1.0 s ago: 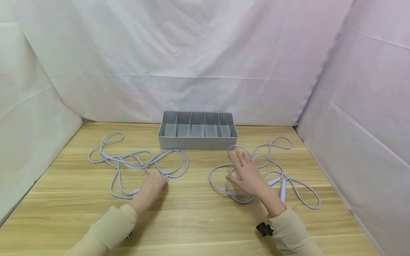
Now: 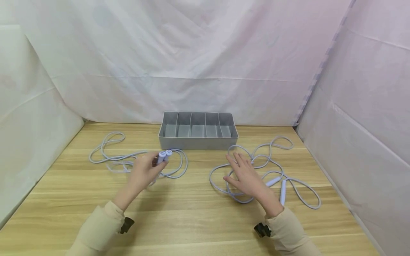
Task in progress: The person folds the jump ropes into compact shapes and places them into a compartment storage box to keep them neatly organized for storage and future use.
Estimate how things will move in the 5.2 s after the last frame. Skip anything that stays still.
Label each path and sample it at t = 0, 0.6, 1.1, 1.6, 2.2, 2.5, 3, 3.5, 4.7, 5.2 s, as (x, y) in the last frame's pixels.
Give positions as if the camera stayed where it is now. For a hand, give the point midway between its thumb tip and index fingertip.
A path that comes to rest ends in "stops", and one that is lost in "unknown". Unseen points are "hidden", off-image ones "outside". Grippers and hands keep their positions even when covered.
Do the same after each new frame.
light purple jump rope: (159, 158) (163, 155) (163, 152) (162, 154) (163, 164) (165, 165) (168, 169) (170, 170) (167, 161) (132, 131)
left hand: (164, 163) (161, 143) (155, 138) (151, 140) (153, 157) (154, 164) (157, 171) (162, 176) (165, 176) (131, 146)

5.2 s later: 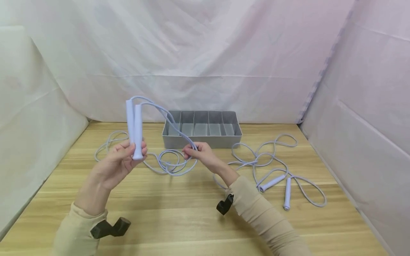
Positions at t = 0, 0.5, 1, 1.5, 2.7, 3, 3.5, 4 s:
light purple jump rope: (136, 131) (118, 129) (149, 140) (160, 162) (178, 185) (177, 164) (162, 147) (153, 141)
left hand: (137, 145) (123, 137) (150, 150) (155, 170) (163, 186) (166, 169) (159, 153) (149, 148)
right hand: (184, 152) (188, 147) (178, 177) (173, 169) (178, 165) (177, 157) (182, 158) (185, 158)

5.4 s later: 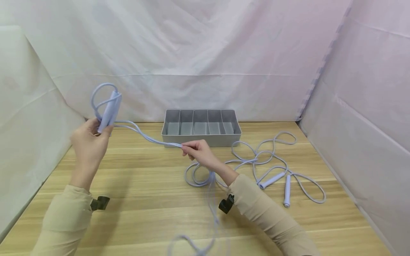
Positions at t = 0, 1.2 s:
light purple jump rope: (111, 112) (159, 143)
left hand: (107, 122) (141, 152)
right hand: (181, 148) (165, 139)

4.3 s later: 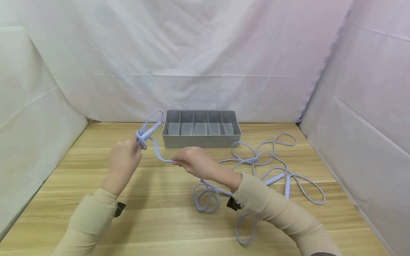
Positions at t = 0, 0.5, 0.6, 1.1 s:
light purple jump rope: (145, 137) (164, 157) (168, 164) (174, 186)
left hand: (139, 142) (149, 164) (149, 169) (158, 187)
right hand: (172, 164) (173, 156) (173, 151) (174, 146)

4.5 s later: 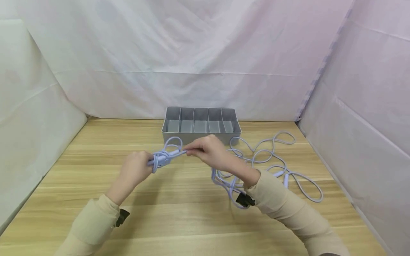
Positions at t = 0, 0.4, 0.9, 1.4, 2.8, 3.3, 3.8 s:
light purple jump rope: (163, 158) (181, 181) (183, 174) (175, 148) (123, 117) (123, 118) (162, 142)
left hand: (150, 167) (170, 185) (174, 177) (167, 156) (123, 124) (123, 124) (152, 150)
right hand: (184, 153) (184, 139) (189, 141) (186, 155) (186, 163) (192, 164) (187, 150)

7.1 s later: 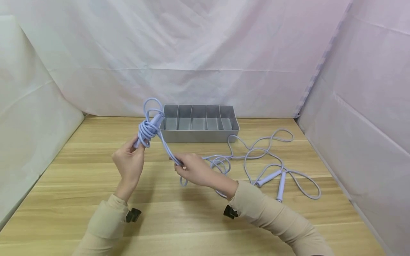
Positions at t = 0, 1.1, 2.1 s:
light purple jump rope: (149, 129) (129, 123) (179, 163)
left hand: (141, 135) (121, 129) (166, 167)
right hand: (172, 165) (172, 168) (173, 136)

